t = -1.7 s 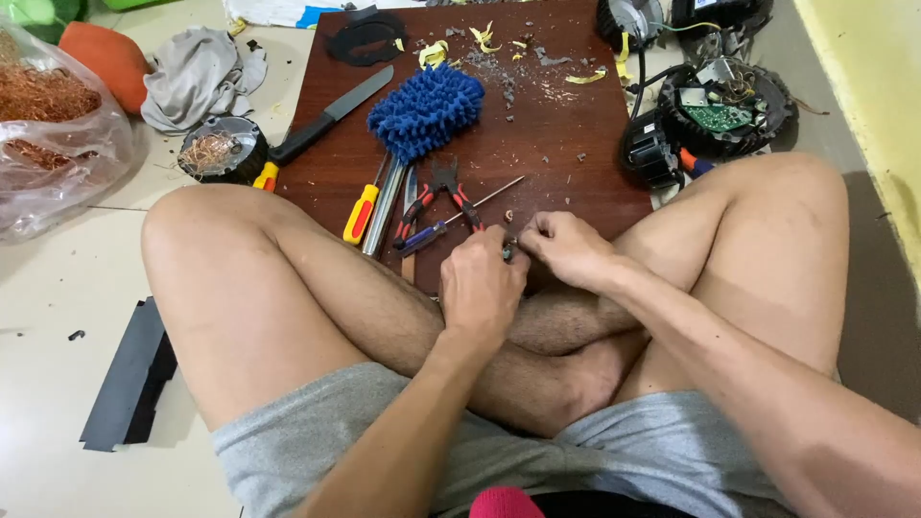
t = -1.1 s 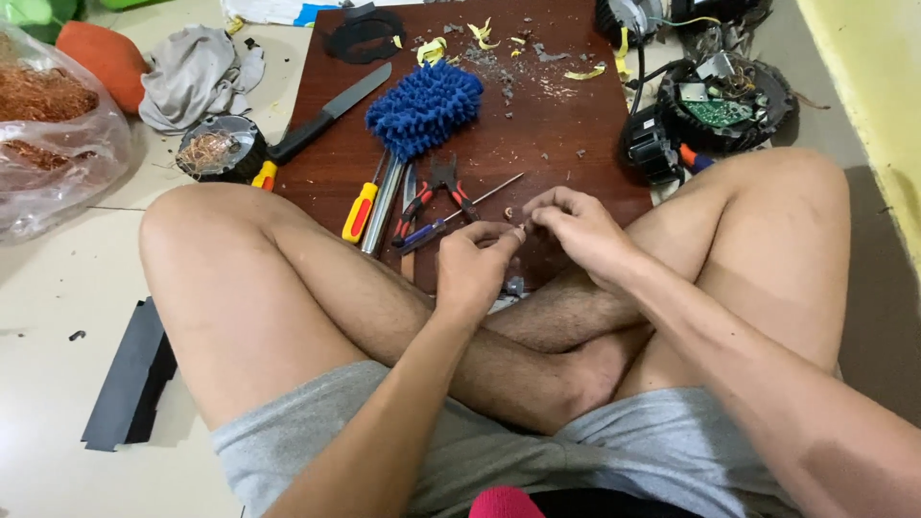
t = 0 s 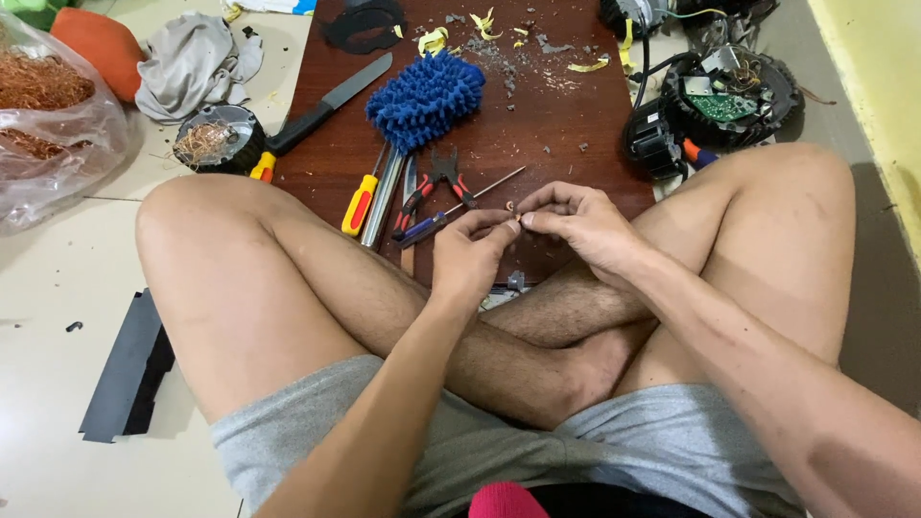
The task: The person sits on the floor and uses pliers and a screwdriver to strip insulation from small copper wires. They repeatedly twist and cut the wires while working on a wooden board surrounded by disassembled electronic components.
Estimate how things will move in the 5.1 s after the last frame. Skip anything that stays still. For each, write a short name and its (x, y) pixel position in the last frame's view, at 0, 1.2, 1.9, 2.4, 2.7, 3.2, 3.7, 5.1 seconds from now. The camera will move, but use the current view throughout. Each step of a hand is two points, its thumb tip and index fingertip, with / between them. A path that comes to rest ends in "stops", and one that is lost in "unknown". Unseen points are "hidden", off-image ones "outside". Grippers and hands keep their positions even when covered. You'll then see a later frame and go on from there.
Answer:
red and black pliers: (440, 184) (440, 184) (440, 184) (440, 184) (460, 169) (450, 159) (499, 192) (515, 207)
blue-handled screwdriver: (458, 207) (458, 207) (458, 207) (458, 207) (458, 207) (473, 201) (495, 248) (495, 248)
small copper wire coil: (518, 220) (519, 223) (517, 220) (547, 187) (546, 186) (563, 178) (566, 173) (571, 188)
left hand: (517, 227)/(512, 219) (512, 220)/(513, 223) (505, 217)/(505, 220) (485, 183)/(479, 186) (481, 190)/(422, 188) (450, 179)/(422, 191) (483, 226)/(475, 213) (499, 232)/(487, 229)
right hand: (526, 221)/(521, 206) (522, 220)/(522, 226) (525, 213)/(520, 209) (551, 173)/(544, 183) (553, 168)/(557, 179) (575, 151)/(561, 174) (584, 151)/(575, 166) (571, 174)/(557, 195)

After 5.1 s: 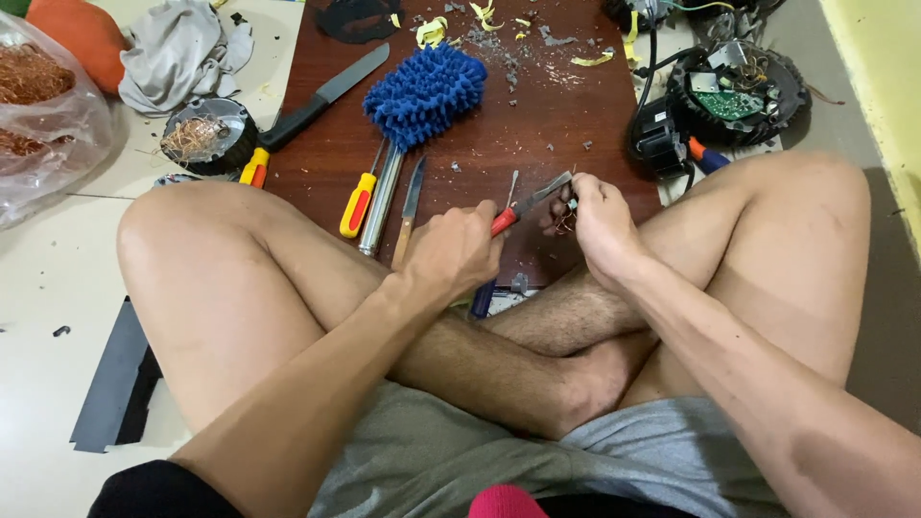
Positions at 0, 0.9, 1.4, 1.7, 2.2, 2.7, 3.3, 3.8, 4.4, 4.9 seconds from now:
red and black pliers: (514, 213) (504, 200) (454, 154) (468, 165) (493, 187) (480, 182) (455, 182) (437, 202) stops
small copper wire coil: (570, 190) (577, 185) (557, 182) (555, 183) (566, 169) (576, 165) (479, 200) (500, 176) (575, 177) (549, 181)
left hand: (497, 235)/(484, 231) (490, 225)/(478, 223) (460, 186)/(444, 187) (472, 197)/(462, 190) (490, 216)/(483, 206) (481, 215)/(473, 208) (466, 207)/(474, 199) (285, 127)/(293, 133) (361, 122)/(365, 149) (492, 214)/(492, 213)
right hand: (570, 176)/(556, 197) (589, 164)/(572, 178) (566, 171)/(549, 176) (561, 178)/(547, 178) (559, 168)/(560, 161) (576, 155)/(573, 158) (481, 208)/(478, 201) (494, 180)/(493, 178) (573, 174)/(578, 174) (549, 187)/(551, 182)

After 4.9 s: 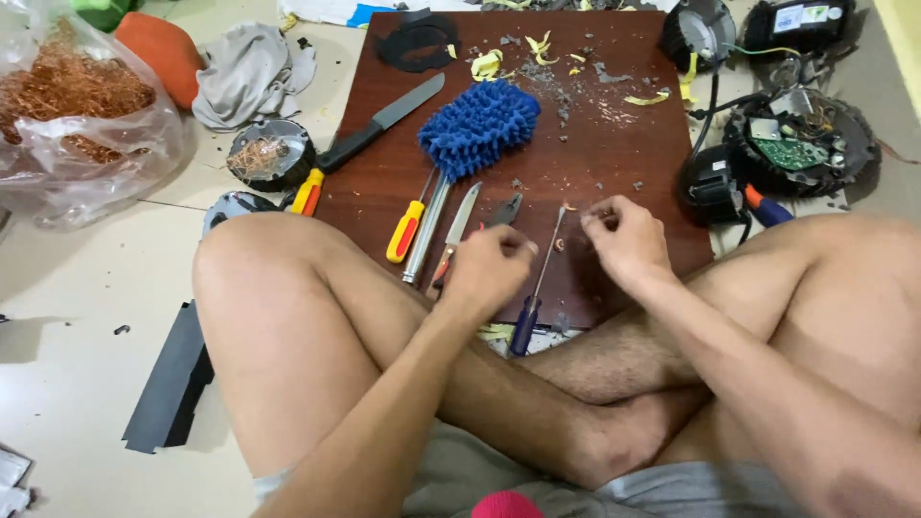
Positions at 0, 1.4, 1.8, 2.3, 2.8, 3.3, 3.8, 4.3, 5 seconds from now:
small copper wire coil: (587, 216) (537, 272) (551, 263) (545, 257) (545, 259) (543, 270) (552, 260) (558, 252) (540, 267)
left hand: (529, 250)/(528, 247) (529, 285)/(534, 271) (496, 241)/(493, 240) (506, 265)/(508, 250) (512, 263)/(509, 249) (539, 280)/(526, 247) (466, 201)/(472, 210) (254, 126)/(270, 133) (538, 280)/(540, 266)
right hand: (588, 223)/(590, 216) (551, 275)/(549, 281) (557, 267)/(552, 272) (555, 258)/(550, 260) (549, 262)/(547, 261) (551, 266)/(548, 263) (557, 258)/(555, 256) (567, 249)/(561, 239) (550, 263)/(547, 249)

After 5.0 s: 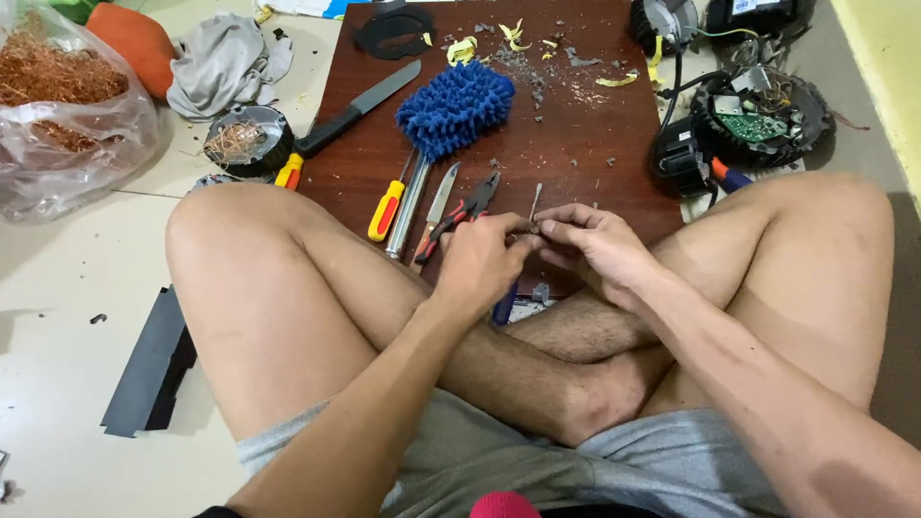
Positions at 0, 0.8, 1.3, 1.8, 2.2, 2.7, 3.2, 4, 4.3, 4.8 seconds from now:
small copper wire coil: (534, 232) (532, 227) (532, 239) (538, 232) (546, 242) (531, 208) (544, 221) (537, 222) stops
left hand: (532, 243)/(535, 232) (524, 233)/(526, 225) (523, 244)/(527, 240) (524, 233)/(530, 227) (536, 250)/(538, 250) (515, 205)/(523, 221) (545, 231)/(531, 219) (528, 213)/(534, 223) (515, 217)/(523, 233) (524, 223)/(528, 216)
right hand: (544, 226)/(541, 215) (540, 221)/(539, 217) (538, 233)/(532, 244) (547, 227)/(537, 241) (561, 211)/(548, 221) (581, 198)/(570, 202) (544, 221)/(541, 231) (558, 213)/(553, 228) (553, 226)/(544, 241) (560, 195)/(544, 201)

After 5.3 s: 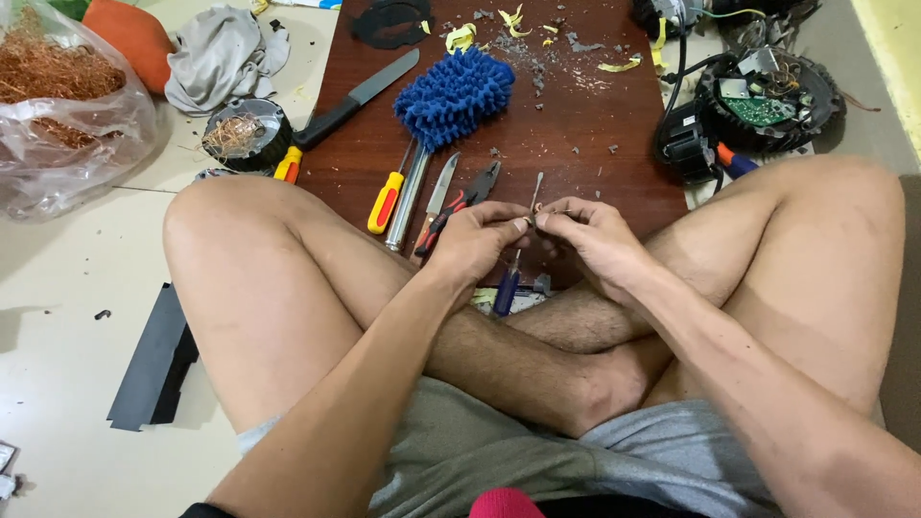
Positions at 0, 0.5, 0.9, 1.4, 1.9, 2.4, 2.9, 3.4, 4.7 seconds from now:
left hand: (522, 226)/(523, 210) (520, 214)/(523, 213) (521, 215)/(523, 212) (518, 223)/(516, 212) (509, 213)/(512, 219) (516, 235)/(518, 237) (519, 225)/(512, 212) (516, 228)/(523, 220) (510, 233)/(516, 244)
right hand: (537, 219)/(534, 218) (539, 215)/(535, 209) (539, 217)/(536, 215) (533, 235)/(533, 227) (543, 230)/(542, 227) (543, 225)/(541, 226) (546, 200)/(543, 194) (530, 232)/(523, 232) (531, 231)/(538, 244)

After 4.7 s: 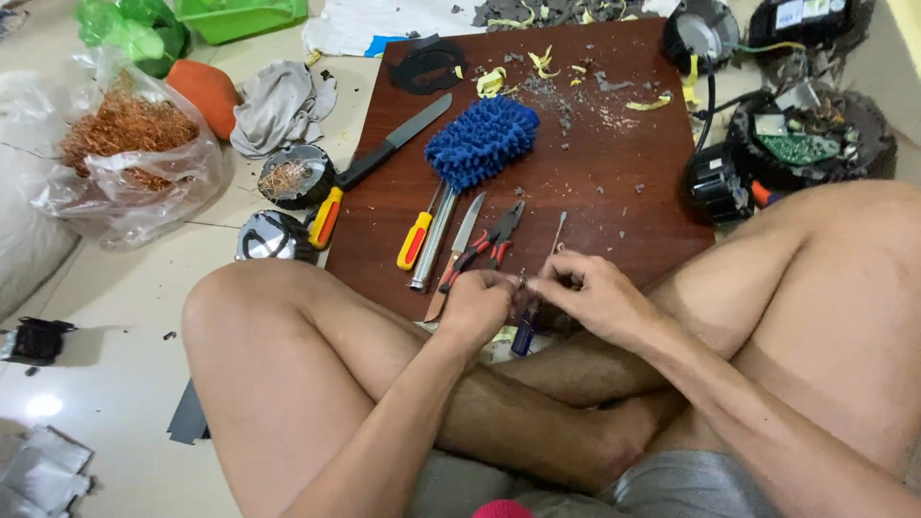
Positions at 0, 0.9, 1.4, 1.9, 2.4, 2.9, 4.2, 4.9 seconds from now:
small copper wire coil: (521, 281) (541, 277) (551, 276) (554, 292) (539, 288) (543, 288) (546, 302) (550, 306)
left hand: (517, 284)/(523, 292) (532, 286)/(525, 290) (551, 274)/(551, 276) (541, 299)/(550, 288) (531, 289)/(536, 292) (535, 295)/(541, 301) (537, 312)/(540, 309) (545, 322)/(549, 327)
right hand: (534, 286)/(542, 298) (558, 277)/(551, 276) (590, 234)/(594, 249) (555, 284)/(562, 291) (552, 290)/(561, 308) (562, 285)/(558, 285) (587, 250)/(582, 261) (623, 238)/(624, 218)

